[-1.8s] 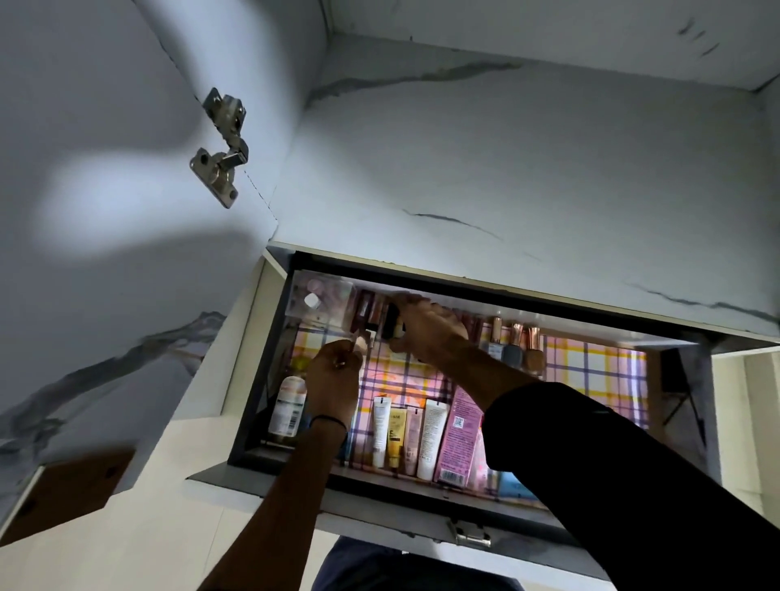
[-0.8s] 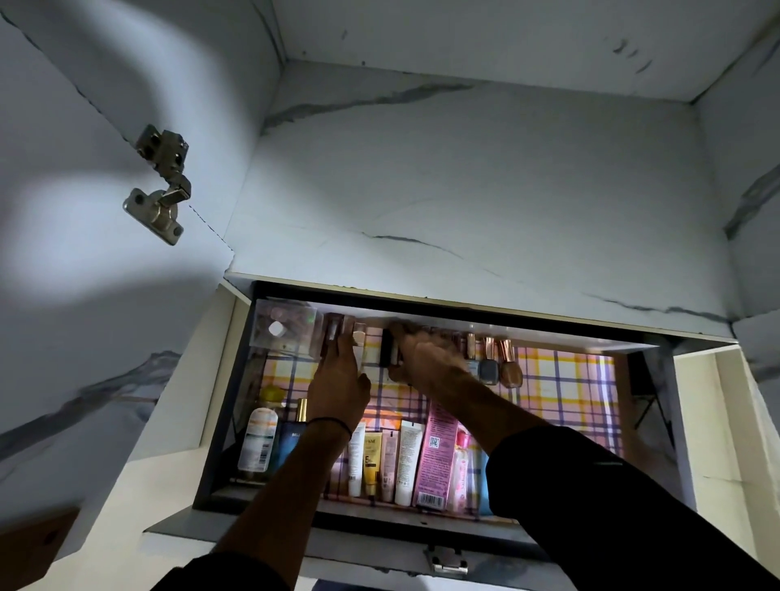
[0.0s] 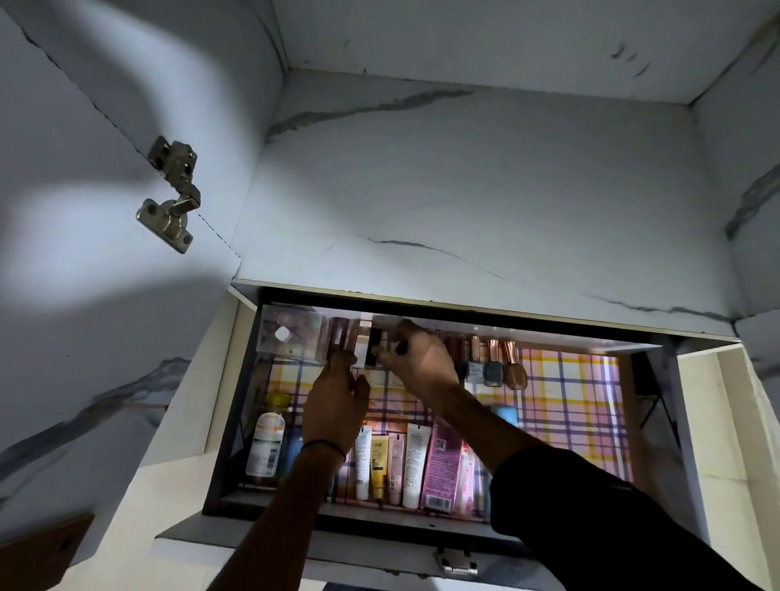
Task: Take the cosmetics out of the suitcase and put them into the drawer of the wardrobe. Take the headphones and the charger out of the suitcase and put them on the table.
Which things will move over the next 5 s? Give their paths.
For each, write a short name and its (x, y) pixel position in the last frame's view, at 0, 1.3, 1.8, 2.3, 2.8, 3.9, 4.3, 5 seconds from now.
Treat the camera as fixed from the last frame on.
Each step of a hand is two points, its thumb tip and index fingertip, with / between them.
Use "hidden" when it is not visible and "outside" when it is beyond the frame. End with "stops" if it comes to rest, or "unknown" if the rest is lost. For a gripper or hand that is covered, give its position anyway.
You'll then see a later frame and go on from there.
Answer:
left hand: (361, 378)/(353, 357) (384, 373)/(390, 383) (402, 369)/(391, 345) (407, 361)/(399, 329) (438, 369)/(415, 358) (447, 374)/(420, 365) (436, 384)/(412, 367) outside
right hand: (380, 346)/(388, 342) (401, 362)/(394, 358) (436, 371)/(428, 362) (482, 365)/(472, 354) (500, 371)/(512, 364) (526, 390)/(538, 365) (548, 383)/(553, 374) outside

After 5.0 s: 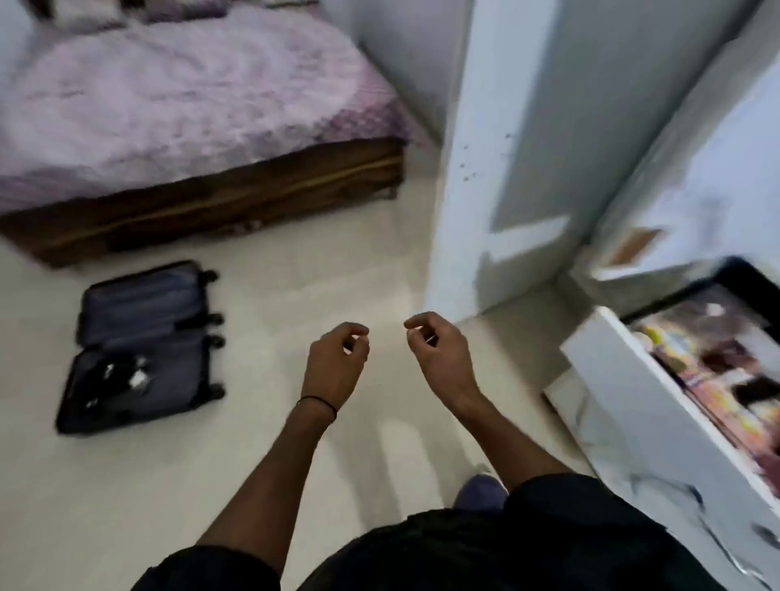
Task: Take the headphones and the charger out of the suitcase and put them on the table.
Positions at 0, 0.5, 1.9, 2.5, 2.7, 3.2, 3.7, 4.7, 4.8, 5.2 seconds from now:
black headphones: (107, 380) (107, 380) (94, 370) (92, 377) (87, 385) (86, 373) (96, 369) stops
silver nail polish with black cap: hidden hidden (138, 359) (141, 366) (152, 356) (163, 357) (152, 359) (153, 350) (155, 351) (160, 353)
white nail polish with silver cap: hidden hidden (85, 356) (85, 356) (85, 356) (85, 356) (97, 358) (117, 363) stops
left hand: (362, 340)/(372, 337) (115, 320)/(122, 313) (128, 366)/(119, 370) (125, 386)/(116, 384) (120, 390)/(110, 396) (119, 376)/(106, 378) (113, 371)/(107, 371) (126, 374)/(118, 375) (127, 374)/(119, 376) (133, 366)/(128, 365)
right hand: (413, 336)/(405, 332) (164, 295)/(156, 296) (141, 363)/(138, 356) (140, 369)/(140, 365) (155, 358)/(152, 355) (167, 358)/(164, 356) (146, 360)/(154, 358) (147, 355)/(146, 356) (149, 357)/(148, 358) (155, 363)/(156, 362)

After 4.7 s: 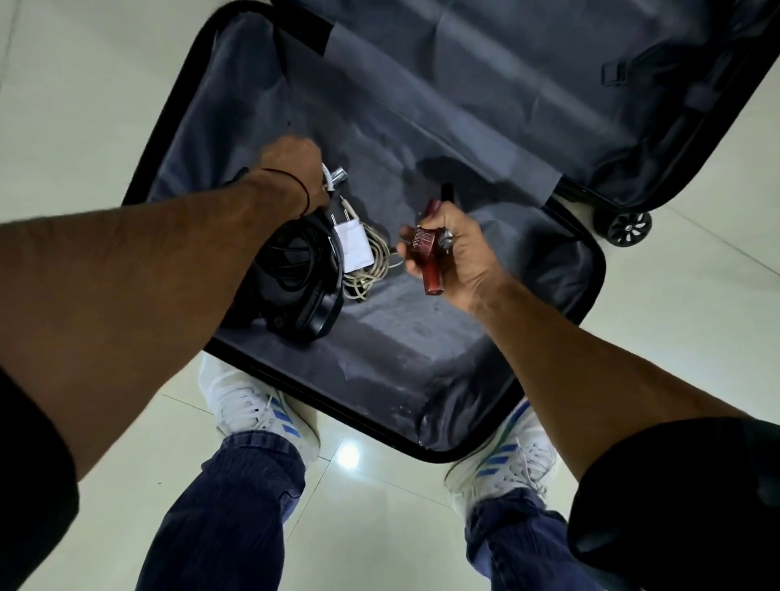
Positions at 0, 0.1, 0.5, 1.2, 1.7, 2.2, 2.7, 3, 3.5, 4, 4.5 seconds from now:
black headphones: (286, 271) (286, 271) (286, 271) (286, 271) (271, 260) (365, 294) (427, 310) (423, 307) (437, 308) (446, 306) (446, 306)
white charger with coiled cable: (355, 249) (355, 249) (355, 249) (355, 249) (355, 249) (396, 266) (446, 276) (447, 282) (470, 278) stops
silver nail polish with black cap: (445, 227) (447, 233) (446, 235) (465, 246) (360, 223) (449, 245) (470, 250) (463, 264) (492, 281) (514, 311) (537, 320)
dark red nail polish: (425, 235) (426, 245) (424, 267) (440, 279) hidden hidden hidden hidden hidden hidden hidden
white nail polish with silver cap: (334, 179) (336, 180) (348, 189) (350, 164) (198, 240) (281, 289) (341, 329) (296, 322) (311, 284) hidden hidden
red lip gloss with silver cap: (433, 273) (435, 281) (438, 297) (451, 309) hidden hidden hidden hidden hidden hidden hidden
left hand: (328, 195)/(306, 169) (331, 199)/(308, 176) (359, 196)/(347, 174) (340, 140)/(347, 125) (219, 241)/(196, 229) (330, 287)/(313, 293) (374, 325)/(386, 317) (326, 310)/(326, 303) (326, 281)/(313, 248) (436, 305)/(427, 290) (447, 308)/(421, 300)
right hand: (421, 226)/(415, 224) (422, 234)/(415, 232) (418, 256)/(422, 250) (435, 264)/(441, 257) (339, 244)/(346, 238) (421, 263)/(429, 252) (444, 263)/(450, 254) (438, 282)/(441, 269) (467, 290)/(472, 278) (485, 318)/(492, 314) (507, 332)/(516, 327)

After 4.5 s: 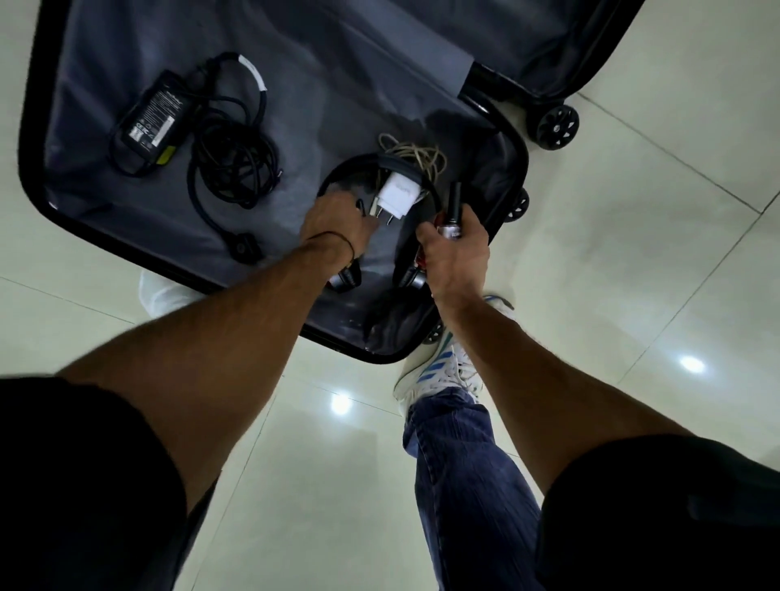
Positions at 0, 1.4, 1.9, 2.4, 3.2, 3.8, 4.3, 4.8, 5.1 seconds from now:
silver nail polish with black cap: (452, 216) hidden hidden hidden hidden outside outside outside outside
small black lipstick: (361, 207) hidden hidden hidden hidden outside outside outside outside

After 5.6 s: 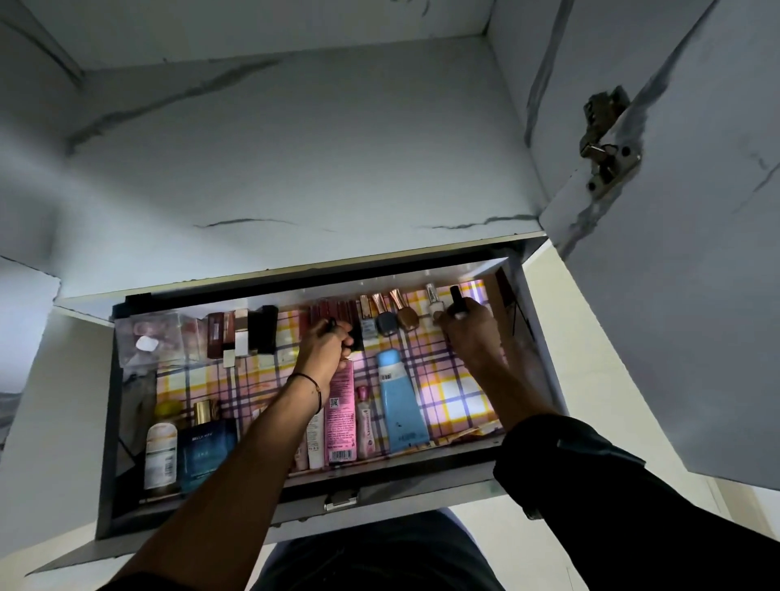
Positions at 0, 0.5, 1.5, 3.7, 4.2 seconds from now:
dark red nail polish: (447, 334) (446, 330) (444, 305) stops
small black lipstick: (328, 328) (327, 334) (327, 333) (319, 357) (316, 354)
left hand: (340, 331)/(351, 328) (344, 336)/(354, 334) (344, 333)/(354, 331) (351, 350)/(347, 358) (348, 344)/(341, 351)
right hand: (439, 311)/(445, 307) (442, 317)/(442, 311) (448, 309)/(450, 300) (465, 301)/(475, 300) (467, 304)/(468, 303)

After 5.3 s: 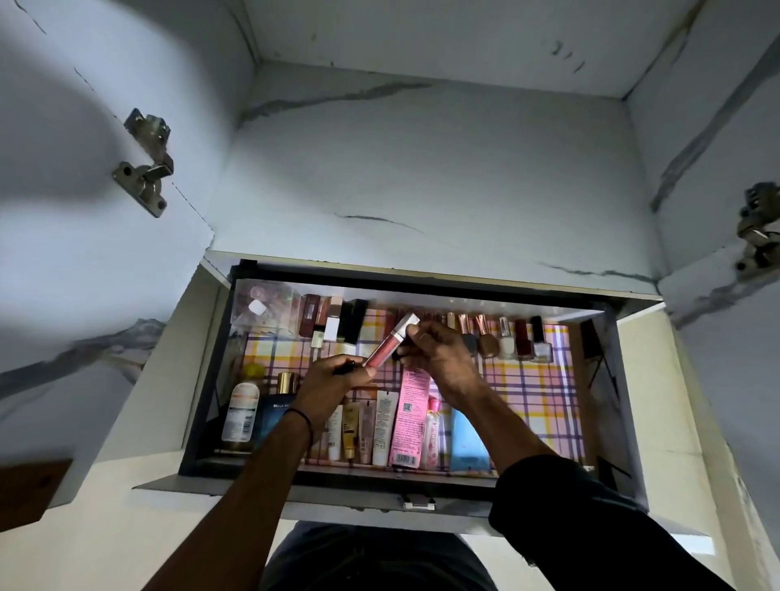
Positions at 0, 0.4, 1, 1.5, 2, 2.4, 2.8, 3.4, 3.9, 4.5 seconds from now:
white drawer with plaid liner: (411, 390) (411, 390) (411, 390) (411, 390) (411, 390) (411, 390) (411, 390) (411, 390) (411, 390) (422, 336)
red lip gloss with silver cap: (391, 342) (364, 349) (376, 329) stops
small black lipstick: (345, 368) (327, 341) (326, 343) (331, 347) (373, 361) (370, 345) (367, 319) (367, 319) (367, 319) hidden
left hand: (373, 370)/(374, 368) (346, 326)/(352, 342) (323, 350)/(336, 347) (334, 355)/(333, 344) (367, 374)/(361, 352) (366, 363)/(359, 346) (336, 365)/(340, 351) (371, 386)/(380, 382) (420, 488)/(409, 479) (416, 438)/(408, 389)
right hand: (409, 332)/(404, 331) (382, 372)/(383, 360) (365, 344)/(372, 353) (397, 341)/(393, 352) (385, 344)/(377, 349) (370, 330)/(368, 326) (387, 313)/(381, 312) (432, 391)/(425, 393) (468, 474)/(469, 479) (466, 436)/(481, 376)

